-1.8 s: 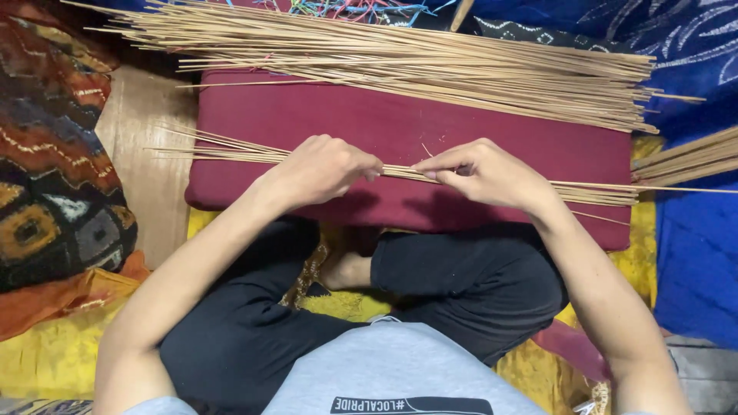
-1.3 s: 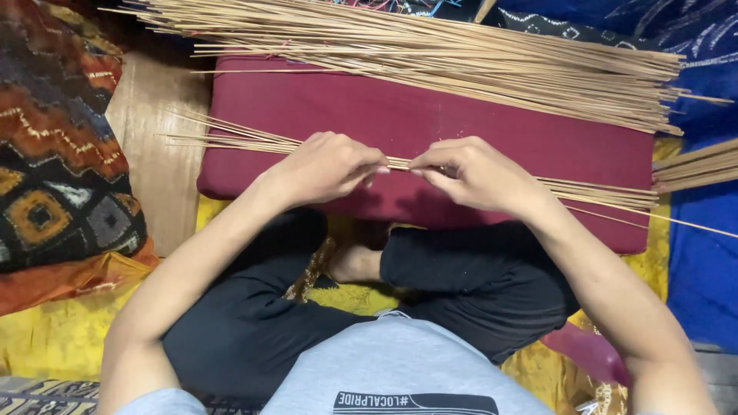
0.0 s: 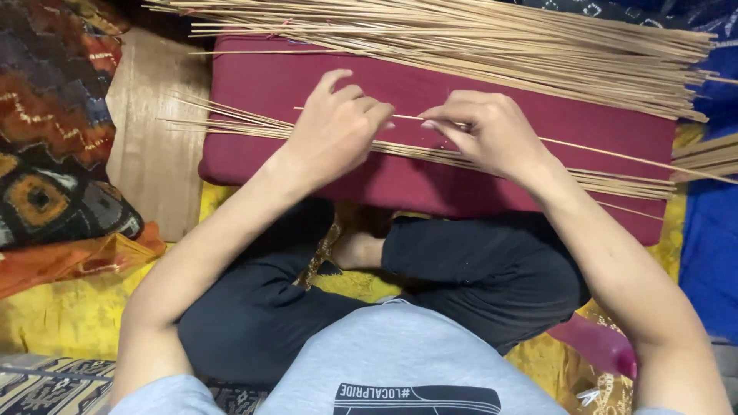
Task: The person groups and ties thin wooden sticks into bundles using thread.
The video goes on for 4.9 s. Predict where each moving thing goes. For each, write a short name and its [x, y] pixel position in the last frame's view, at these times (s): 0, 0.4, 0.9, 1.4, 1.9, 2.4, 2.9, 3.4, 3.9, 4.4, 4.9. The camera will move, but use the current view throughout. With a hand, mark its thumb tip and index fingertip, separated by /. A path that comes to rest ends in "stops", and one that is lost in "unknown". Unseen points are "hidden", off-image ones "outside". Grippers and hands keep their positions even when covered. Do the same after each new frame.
small bundle of thin wooden sticks: [421, 153] [421, 153] [421, 153] [416, 157] [410, 157] [408, 163] [405, 157] [403, 158] [388, 165] [387, 160] [397, 165]
single thin wooden stick: [559, 143] [484, 131] [459, 139] [424, 150] hidden hidden hidden hidden hidden hidden hidden
left hand: [383, 120]/[381, 109] [403, 129]/[403, 114] [403, 142]/[411, 129] [356, 140]/[359, 139] [366, 134]/[371, 124] [455, 187]/[473, 147] [477, 163]/[461, 164] [461, 166]/[444, 154] [460, 169]/[441, 163] [480, 160]/[472, 163] [489, 170]/[475, 170]
right hand: [432, 128]/[423, 118] [443, 140]/[424, 123] [453, 144]/[440, 140] [481, 160]/[461, 157] [508, 185]/[497, 153] [497, 181]/[492, 172] [511, 165]/[524, 164] outside/[608, 109] [662, 139]/[625, 104] [496, 154]/[508, 142] [524, 133]/[543, 159]

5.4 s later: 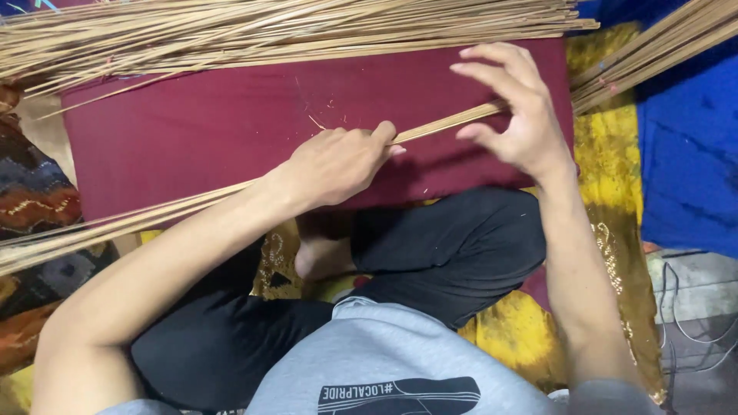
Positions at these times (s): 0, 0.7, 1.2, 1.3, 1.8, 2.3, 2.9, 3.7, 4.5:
small bundle of thin wooden sticks: [271, 181] [248, 195] [239, 196] [236, 201] [227, 205] [217, 196] [231, 177] [264, 174] [281, 175]
left hand: [395, 149]/[371, 147] [404, 165]/[380, 156] [408, 168]/[385, 157] [406, 165]/[382, 155] [402, 161]/[380, 152] [384, 149]/[386, 136] [360, 149]/[361, 154] [341, 161]/[334, 155] [338, 160]/[344, 145]
right hand: [449, 141]/[454, 71] [640, 32]/[519, 34] [595, 24]/[488, 49] [648, 28]/[538, 31] [597, 26]/[497, 44] [393, 165]/[386, 96] [395, 151]/[381, 138] [421, 155]/[403, 139] [452, 149]/[450, 141]

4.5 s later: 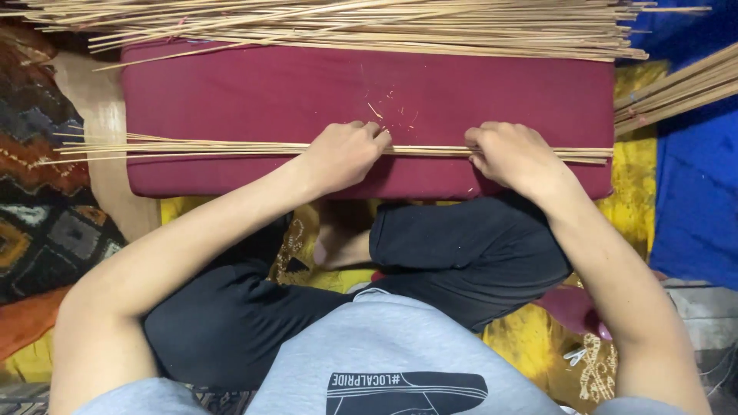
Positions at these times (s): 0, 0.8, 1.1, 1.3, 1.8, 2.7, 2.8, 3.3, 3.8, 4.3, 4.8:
single thin wooden stick: hidden hidden hidden hidden hidden [292, 99] [271, 111] [197, 102] [181, 110] [185, 111] [190, 114]
left hand: [370, 152]/[378, 138] [367, 95]/[363, 60] [349, 46]/[346, 23] [346, 42]/[345, 23] [356, 47]/[353, 22] [373, 97]/[373, 108] [382, 110]/[386, 120] [364, 111]/[364, 112] [386, 109]/[386, 112] [388, 110]/[392, 113] [383, 104]/[388, 110]
right hand: [478, 157]/[476, 149] [445, 103]/[457, 90] [418, 51]/[420, 35] [418, 36]/[423, 29] [418, 34]/[423, 30] [463, 88]/[446, 87] [438, 102]/[421, 107] [448, 113]/[438, 111] [445, 109]/[430, 108] [448, 103]/[433, 100] [462, 97]/[453, 95]

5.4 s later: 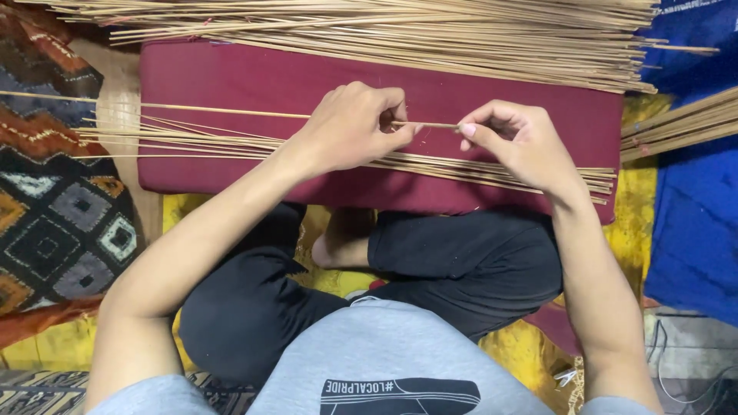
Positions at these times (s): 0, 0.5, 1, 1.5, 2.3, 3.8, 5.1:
single thin wooden stick: [208, 110] [210, 115] [225, 108] [273, 111] [334, 110] [478, 144] [497, 128]
left hand: [404, 132]/[393, 133] [400, 126]/[404, 133] [404, 126]/[404, 138] [404, 129]/[404, 138] [400, 123]/[407, 126] [393, 133]/[403, 142] [375, 123]/[386, 126]
right hand: [467, 132]/[460, 130] [466, 126]/[455, 127] [467, 134]/[460, 127] [454, 133]/[445, 126] [468, 128]/[455, 123] [446, 139]/[432, 138] [458, 130]/[446, 129]

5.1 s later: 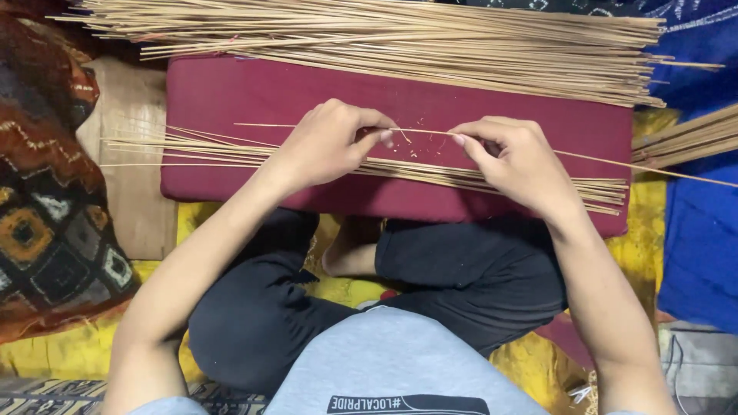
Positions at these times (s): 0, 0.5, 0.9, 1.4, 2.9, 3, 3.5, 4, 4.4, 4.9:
single thin wooden stick: [502, 142] [489, 147] [493, 148] [495, 142] [493, 148] [492, 147] [496, 147] [505, 163] [532, 170] [547, 191]
left hand: [379, 135]/[391, 138] [380, 147]/[383, 154] [389, 143]/[380, 153] [384, 135]/[392, 137] [405, 138]/[382, 147] [406, 137]/[380, 144] [392, 133]/[401, 133] [401, 147]/[411, 152] [395, 146]/[407, 152] [389, 158]/[392, 169]
right hand: [463, 142]/[451, 141] [464, 148]/[449, 146] [459, 148]/[453, 140] [461, 142]/[453, 135] [449, 146]/[441, 136] [449, 145]/[441, 135] [459, 143]/[451, 135] [447, 153]/[431, 155] [457, 155]/[444, 156] [443, 164]/[426, 169]

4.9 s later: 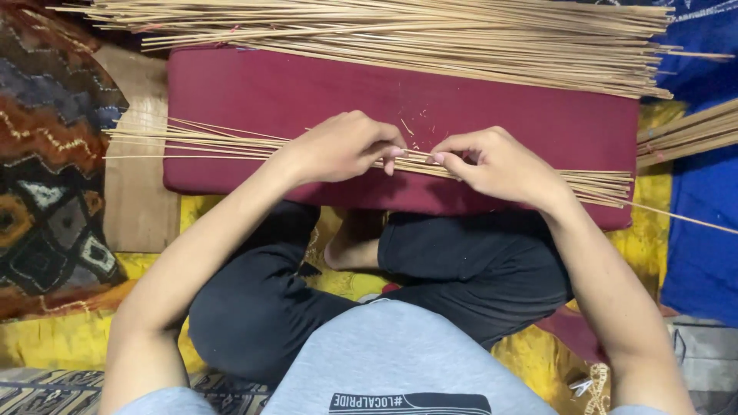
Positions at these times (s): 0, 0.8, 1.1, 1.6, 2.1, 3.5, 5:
single thin wooden stick: [553, 184] [566, 171] [566, 179] [571, 190] [572, 185] [575, 187] [600, 194]
left hand: [395, 151]/[398, 163] [381, 137]/[380, 134] [388, 145]/[389, 138] [376, 131]/[379, 127] [380, 136]/[383, 135] [373, 146]/[378, 150] [381, 129]/[399, 103]
right hand: [448, 158]/[432, 163] [459, 141]/[455, 132] [430, 149]/[421, 144] [419, 141]/[406, 140] [410, 140]/[401, 140] [414, 148]/[398, 148] [417, 134]/[400, 136]

